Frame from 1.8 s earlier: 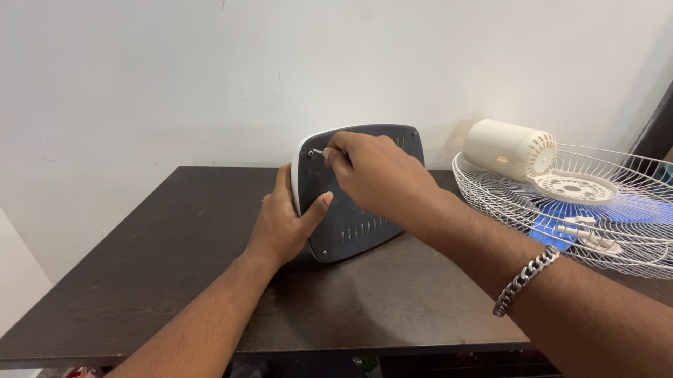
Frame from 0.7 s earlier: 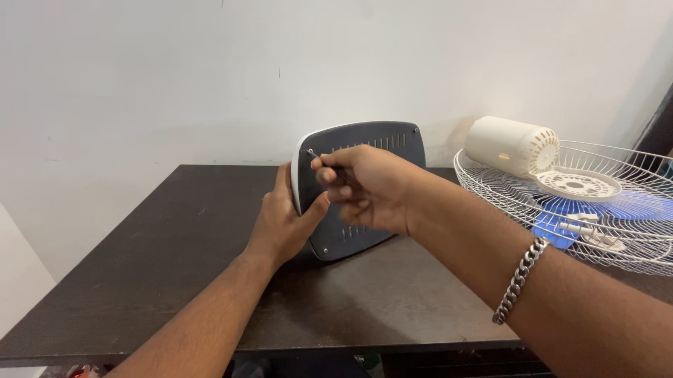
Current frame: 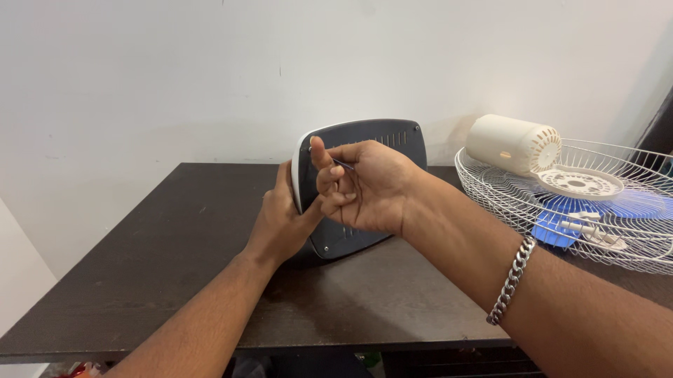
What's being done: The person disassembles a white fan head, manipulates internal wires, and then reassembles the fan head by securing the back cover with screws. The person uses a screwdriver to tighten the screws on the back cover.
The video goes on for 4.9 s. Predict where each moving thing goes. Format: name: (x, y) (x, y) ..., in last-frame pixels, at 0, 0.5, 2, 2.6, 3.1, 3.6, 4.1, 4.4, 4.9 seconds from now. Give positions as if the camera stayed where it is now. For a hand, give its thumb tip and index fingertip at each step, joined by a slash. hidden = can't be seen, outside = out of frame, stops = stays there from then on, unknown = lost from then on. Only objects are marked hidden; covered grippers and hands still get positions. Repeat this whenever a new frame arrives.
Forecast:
small blue-handled screwdriver: (341, 164) (337, 161) (338, 159) (322, 158) (325, 172) (338, 157) (340, 160) (322, 157) (315, 154)
right hand: (331, 152)/(310, 151) (323, 151)/(313, 157) (328, 150)/(308, 147) (324, 154)/(309, 163) (321, 156)/(302, 173) (334, 149)/(295, 145) (333, 151)/(310, 148) (323, 150)/(312, 162) (314, 152)/(314, 171)

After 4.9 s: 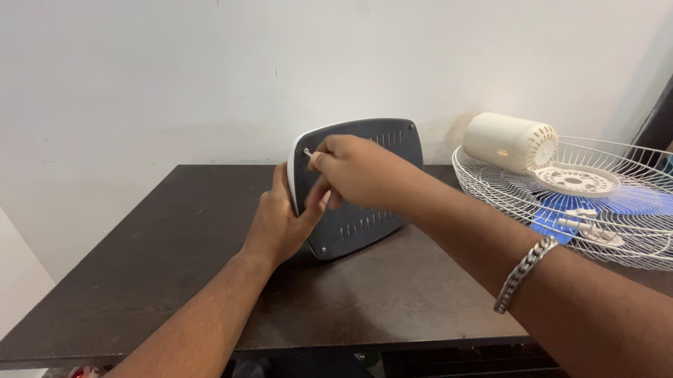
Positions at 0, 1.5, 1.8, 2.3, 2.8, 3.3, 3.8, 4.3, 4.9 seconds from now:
small blue-handled screwdriver: (311, 156) hidden (325, 172) (339, 165) (337, 165) (337, 170) (314, 155) stops
left hand: (322, 196)/(301, 168) (322, 197)/(301, 168) (326, 198)/(295, 166) (335, 197)/(304, 167) (334, 193)/(304, 172) (330, 195)/(303, 173) (322, 195)/(300, 164) (303, 178)/(281, 141) (304, 153)/(295, 133)
right hand: (311, 155)/(310, 174) (325, 164)/(335, 162) (326, 155)/(309, 171) (330, 155)/(296, 147) (330, 156)/(303, 142) (326, 159)/(301, 141) (319, 158)/(325, 171) (330, 145)/(326, 159) (326, 152)/(327, 161)

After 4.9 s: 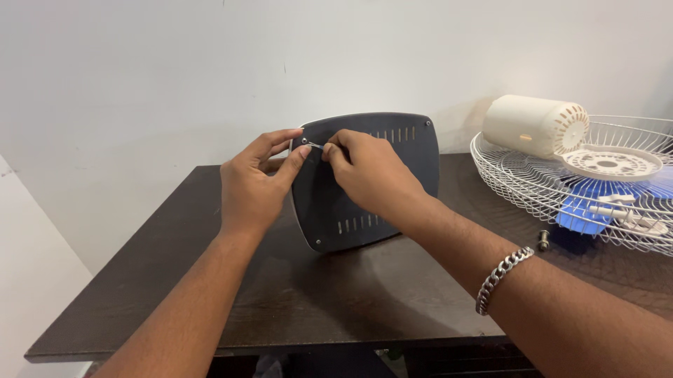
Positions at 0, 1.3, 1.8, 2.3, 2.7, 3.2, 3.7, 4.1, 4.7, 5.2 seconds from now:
fan base with black vented bottom cover: (365, 182) (365, 180) (338, 177) (327, 176) (334, 180) (333, 183) (340, 187) (349, 190) stops
small blue-handled screwdriver: (321, 147) (319, 143) (363, 153) (404, 162) (434, 169) (436, 167) (444, 171) (453, 167) stops
small silver screw: (304, 141) hidden hidden hidden hidden hidden hidden hidden (278, 148) (279, 148)
left hand: (307, 150)/(298, 131) (314, 146)/(307, 140) (271, 140)/(264, 142) (262, 130)/(250, 136) (270, 135)/(263, 136) (264, 136)/(250, 141) (270, 150)/(268, 135) (273, 152)/(269, 140) (281, 159)/(275, 147) (273, 154)/(271, 136)
right hand: (330, 148)/(333, 157) (333, 148)/(326, 153) (406, 115)/(421, 124) (376, 178)/(402, 164) (396, 181)/(423, 179) (398, 184)/(427, 183) (415, 179)/(433, 182) (424, 173)/(441, 179) stops

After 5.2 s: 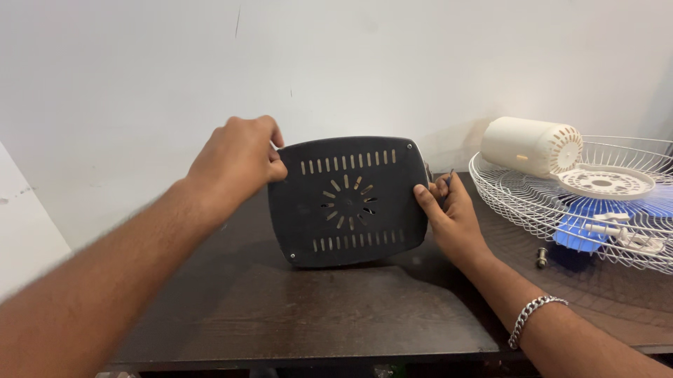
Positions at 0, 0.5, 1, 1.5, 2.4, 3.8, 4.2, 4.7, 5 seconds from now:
fan base with black vented bottom cover: (349, 202) (346, 201) (350, 201) (347, 197) (346, 198) (342, 195) (354, 197) (365, 199) (367, 201)
small silver screw: (278, 161) (279, 161) (280, 161) hidden hidden hidden hidden hidden (298, 160)
left hand: (274, 167)/(273, 150) (278, 164)/(268, 156) (277, 167)/(273, 160) (284, 153)/(272, 157) (278, 157)/(275, 159) (255, 172)/(255, 174) (288, 156)/(272, 154) (294, 155)/(275, 156) (303, 175)/(310, 163)
right hand: (420, 188)/(437, 194) (418, 189)/(435, 196) (420, 188)/(439, 197) (418, 191)/(435, 198) (416, 192)/(436, 201) (416, 193)/(436, 203) (427, 188)/(434, 197) (440, 183)/(444, 192) (441, 184)/(444, 192)

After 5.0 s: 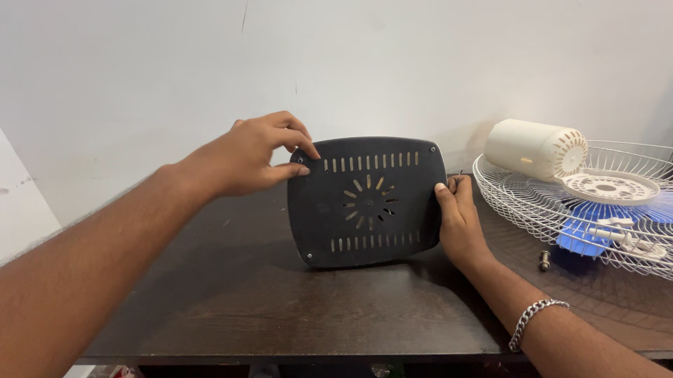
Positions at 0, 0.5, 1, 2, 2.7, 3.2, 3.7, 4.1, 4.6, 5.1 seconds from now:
fan base with black vented bottom cover: (368, 202) (368, 201) (368, 201) (369, 202) (367, 201) (367, 201) (367, 202) (366, 200) (359, 200) (350, 201)
small blue-handled screwdriver: (459, 177) (458, 178) (457, 178) (458, 179) (455, 177) (455, 177) (456, 179) (455, 178) (467, 171) (441, 179)
small silver screw: (301, 161) (301, 161) (301, 161) (304, 158) (300, 159) (276, 188) (250, 222) (226, 251) stops
left hand: (306, 176)/(313, 164) (304, 171)/(302, 165) (307, 179)/(307, 165) (308, 170)/(299, 163) (306, 172)/(297, 164) (272, 156)/(265, 156) (247, 251)/(241, 252) (225, 189)/(231, 204) (346, 147)/(343, 110) (409, 163)/(412, 142)
right hand: (443, 186)/(445, 194) (442, 186)/(444, 195) (442, 186)/(442, 194) (441, 186)/(442, 195) (439, 185)/(442, 195) (439, 185)/(441, 195) (439, 185)/(439, 195) (439, 183)/(441, 196) (466, 180)/(450, 189) (440, 162)/(422, 170)

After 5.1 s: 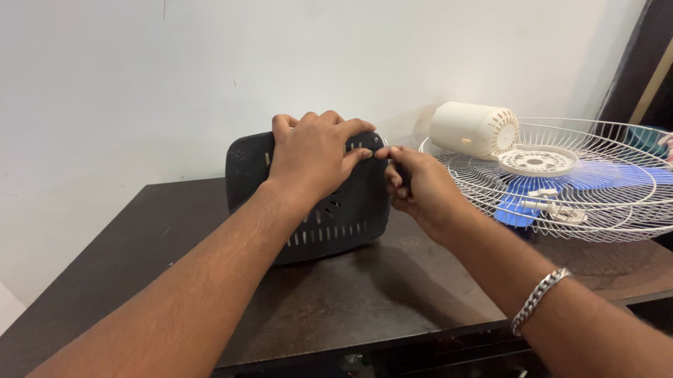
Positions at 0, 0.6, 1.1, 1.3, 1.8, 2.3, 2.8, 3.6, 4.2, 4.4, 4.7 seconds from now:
small blue-handled screwdriver: (399, 168) (395, 164) (394, 165) (384, 147) (379, 144) (381, 143) (383, 167) (389, 161) stops
right hand: (396, 152)/(379, 160) (392, 150)/(387, 152) (388, 148)/(385, 151) (387, 147)/(382, 147) (381, 144)/(370, 150) (380, 142)/(378, 148) (383, 154)/(364, 160) (386, 152)/(369, 145) (388, 151)/(379, 144) (384, 149)/(378, 142) (382, 151)/(379, 147)

